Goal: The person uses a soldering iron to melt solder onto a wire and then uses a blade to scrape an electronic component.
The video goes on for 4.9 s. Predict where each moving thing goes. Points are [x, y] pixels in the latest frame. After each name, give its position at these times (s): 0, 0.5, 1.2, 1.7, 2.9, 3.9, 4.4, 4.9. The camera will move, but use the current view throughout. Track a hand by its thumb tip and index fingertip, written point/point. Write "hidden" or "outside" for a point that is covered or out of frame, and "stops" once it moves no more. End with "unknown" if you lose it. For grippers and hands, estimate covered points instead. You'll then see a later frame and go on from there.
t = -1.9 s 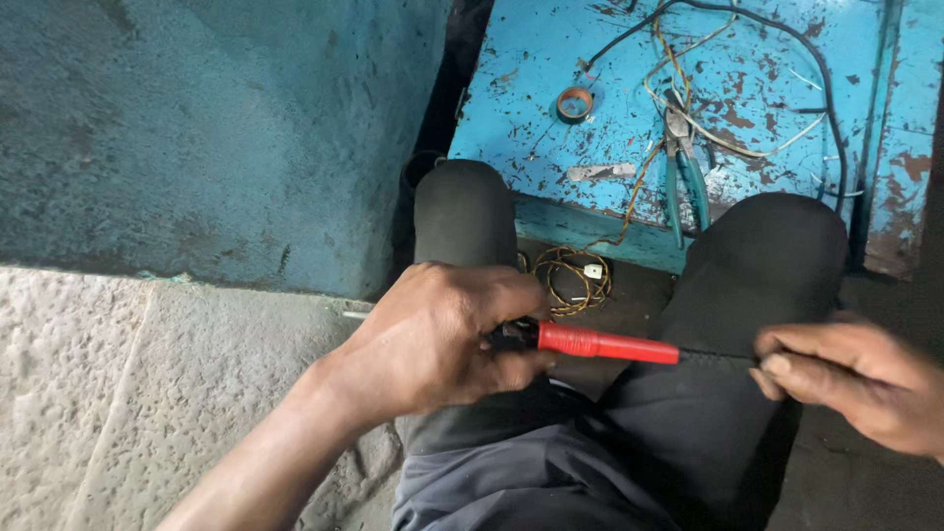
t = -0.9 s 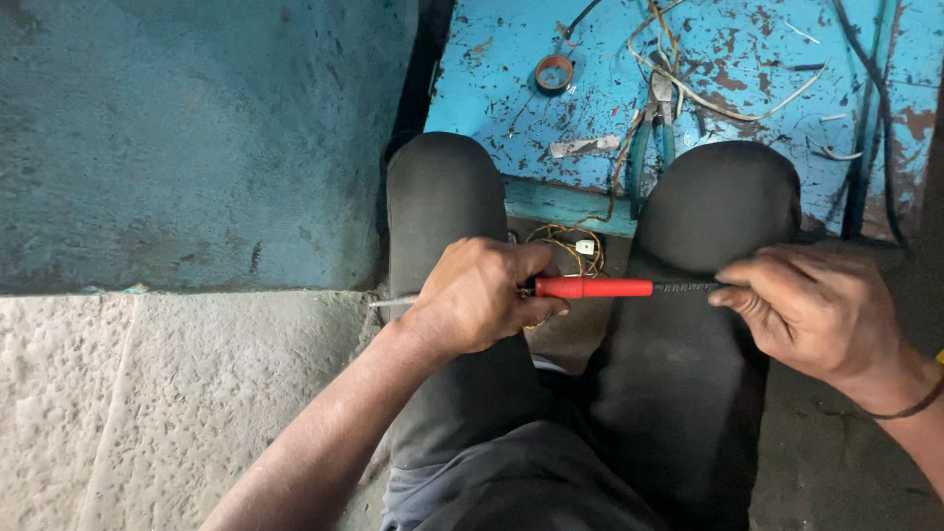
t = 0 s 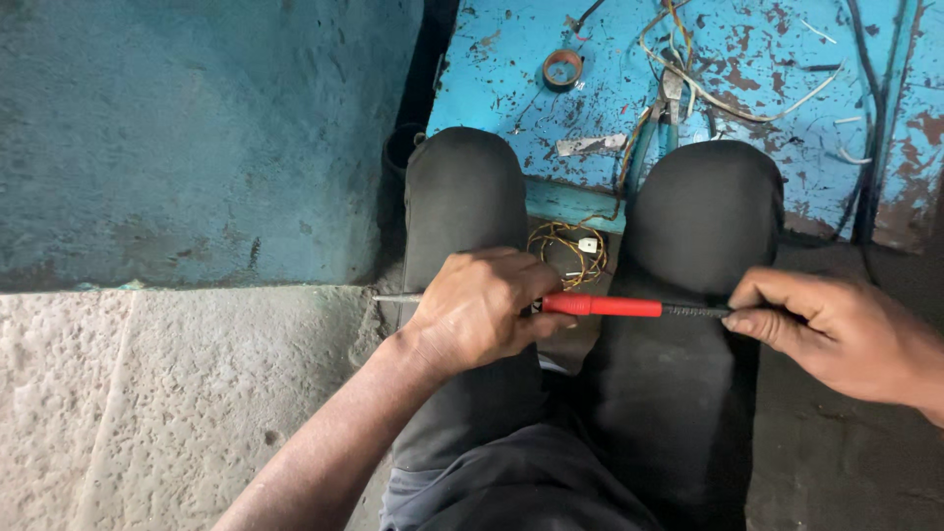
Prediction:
left hand: [565, 325]/[544, 296] [556, 329]/[543, 301] [505, 327]/[496, 283] [510, 326]/[516, 291] [557, 329]/[545, 300] [554, 332]/[549, 291] [550, 336]/[539, 303] [517, 350]/[505, 288]
right hand: [734, 331]/[743, 329] [722, 324]/[741, 307] [716, 327]/[726, 273] [590, 335]/[598, 304] [670, 334]/[676, 296] [707, 328]/[723, 312] [710, 328]/[723, 313] [721, 335]/[738, 315]

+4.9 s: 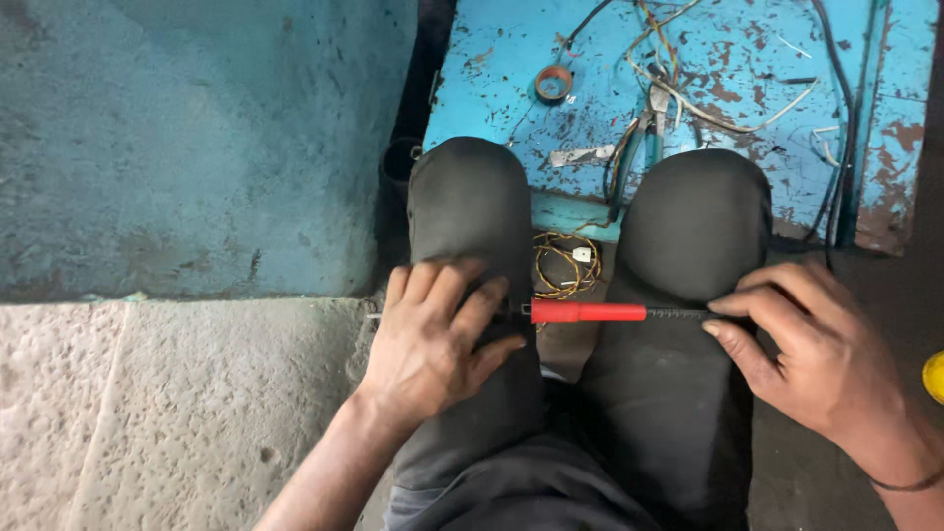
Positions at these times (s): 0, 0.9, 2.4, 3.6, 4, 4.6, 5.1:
red-handled soldering iron with black cord: [543, 311] [560, 313] [563, 316] [586, 325] [595, 325] [624, 311] [627, 317]
left hand: [514, 344]/[501, 283] [494, 334]/[510, 310] [503, 328]/[505, 312] [542, 359]/[552, 322] [553, 346]/[546, 327] [573, 322]/[573, 303] [563, 331]/[563, 305]
right hand: [710, 327]/[725, 307] [583, 340]/[588, 297] [591, 344]/[589, 299] [615, 346]/[618, 311] [602, 346]/[607, 300] [631, 328]/[622, 291] [618, 346]/[631, 294]

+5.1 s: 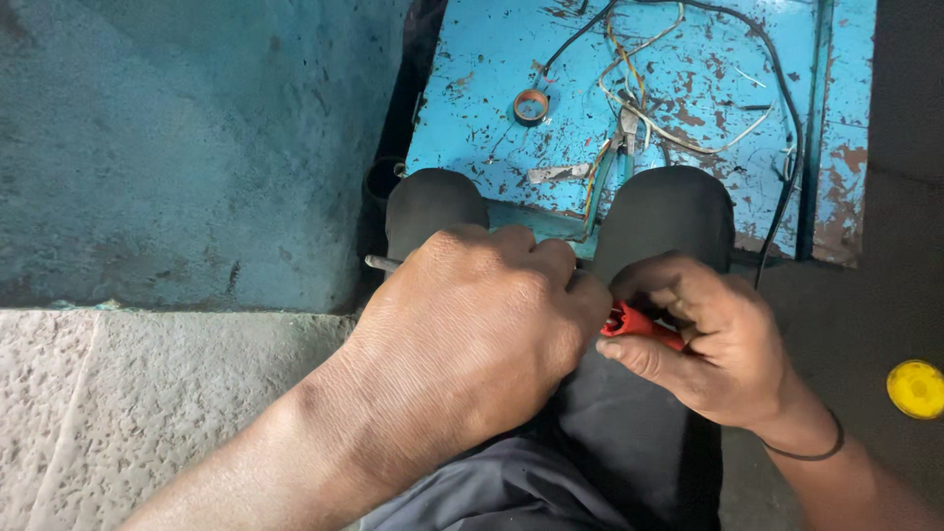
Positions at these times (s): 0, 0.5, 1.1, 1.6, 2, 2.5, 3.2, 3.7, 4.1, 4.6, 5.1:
red-handled soldering iron with black cord: [621, 319] [617, 314] [616, 316] [620, 313] [620, 316] [608, 321] [606, 325] [590, 322] stops
left hand: [562, 331]/[560, 306] [563, 343]/[549, 329] [569, 344]/[539, 340] [556, 341]/[540, 330] [557, 343]/[531, 341] [552, 346]/[530, 344] [547, 359]/[525, 347] [540, 345]/[536, 326] [537, 356]/[531, 340] [532, 354]/[526, 338] [537, 344]/[532, 325]
right hand: [611, 348]/[623, 298] [616, 341]/[613, 303] [622, 342]/[607, 302] [623, 348]/[624, 302] [607, 344]/[622, 299] [598, 346]/[613, 308] [595, 352]/[615, 312] [595, 353]/[613, 303] [601, 343]/[607, 307] [592, 343]/[597, 309] [595, 341]/[597, 307]

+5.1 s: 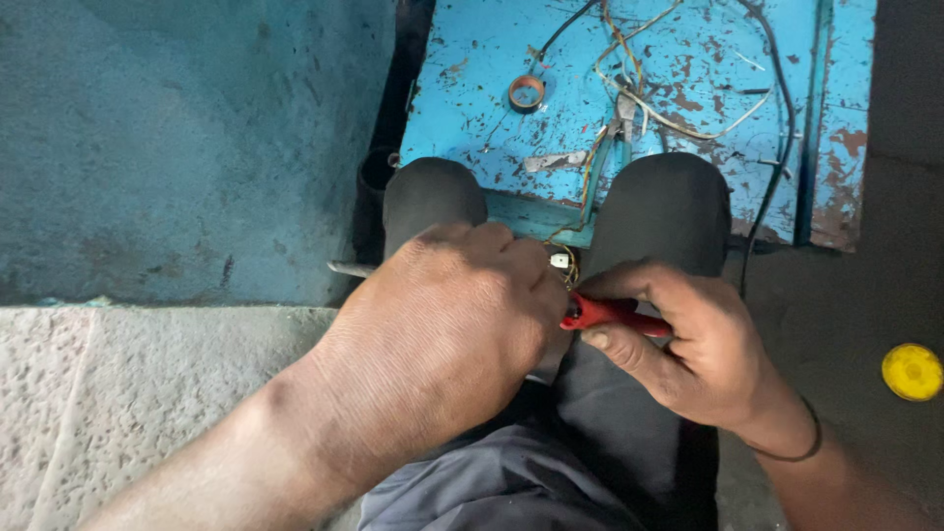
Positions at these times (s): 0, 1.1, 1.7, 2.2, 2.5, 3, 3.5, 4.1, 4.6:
red-handled soldering iron with black cord: [581, 311] [454, 168] [476, 139] [491, 134] [496, 134] [499, 121] [539, 138] [540, 153] [536, 173]
left hand: [532, 338]/[528, 318] [417, 113]/[439, 134] [452, 79]/[466, 88] [459, 64]/[474, 94] [471, 63]/[481, 90] [487, 59]/[502, 80] [527, 69]/[545, 103] [527, 80]/[539, 130] [460, 65]/[526, 145]
right hand: [591, 333]/[594, 299] [574, 301]/[589, 285] [596, 293]/[602, 293] [575, 244]/[585, 247] [584, 255]/[583, 275] [570, 275]/[573, 285] [553, 185]/[573, 169] [558, 199]/[559, 196] [573, 217]/[552, 228]

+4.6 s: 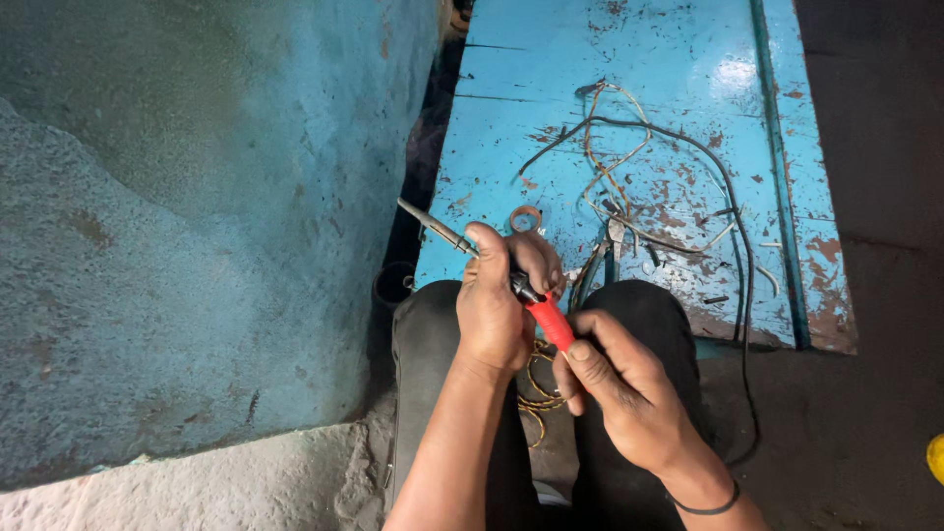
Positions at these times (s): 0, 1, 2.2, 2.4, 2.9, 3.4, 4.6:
red-handled soldering iron with black cord: [541, 308] [547, 331] [543, 346] [545, 345] [558, 345] [560, 351] [557, 417]
left hand: [469, 226]/[530, 285] [409, 298]/[513, 313] [455, 253]/[517, 315] [476, 251]/[528, 316] [505, 248]/[542, 320] [531, 250]/[551, 320] [347, 261]/[444, 285]
right hand: [578, 346]/[559, 352] [596, 371]/[566, 371] [586, 383]/[575, 356] [583, 381]/[577, 358] [587, 382]/[593, 354] [590, 388]/[580, 361] [604, 453]/[573, 431]

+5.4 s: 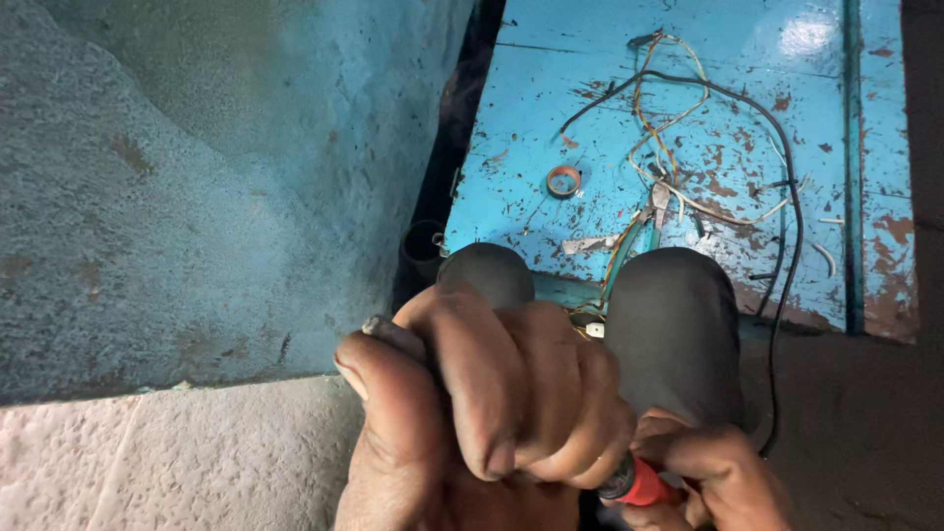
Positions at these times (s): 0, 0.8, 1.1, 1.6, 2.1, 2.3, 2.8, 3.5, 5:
red-handled soldering iron with black cord: [627, 478] [627, 476] [605, 442] [624, 435] [624, 430] [625, 426] [602, 379] [558, 286] [589, 201]
left hand: [347, 341]/[485, 452] [384, 346]/[516, 416] [428, 321]/[551, 330] [609, 427]/[641, 408] [618, 425]/[641, 402] [613, 413]/[634, 397] [576, 367]/[619, 326] [533, 282]/[567, 284] [564, 185]/[604, 176]
right hand: [620, 497]/[637, 452] [623, 493]/[652, 466] [614, 470]/[640, 442] [630, 473]/[659, 445] [637, 471]/[657, 441] [632, 463]/[658, 436] [615, 421]/[643, 400] [564, 334]/[587, 315] [633, 397]/[648, 329]

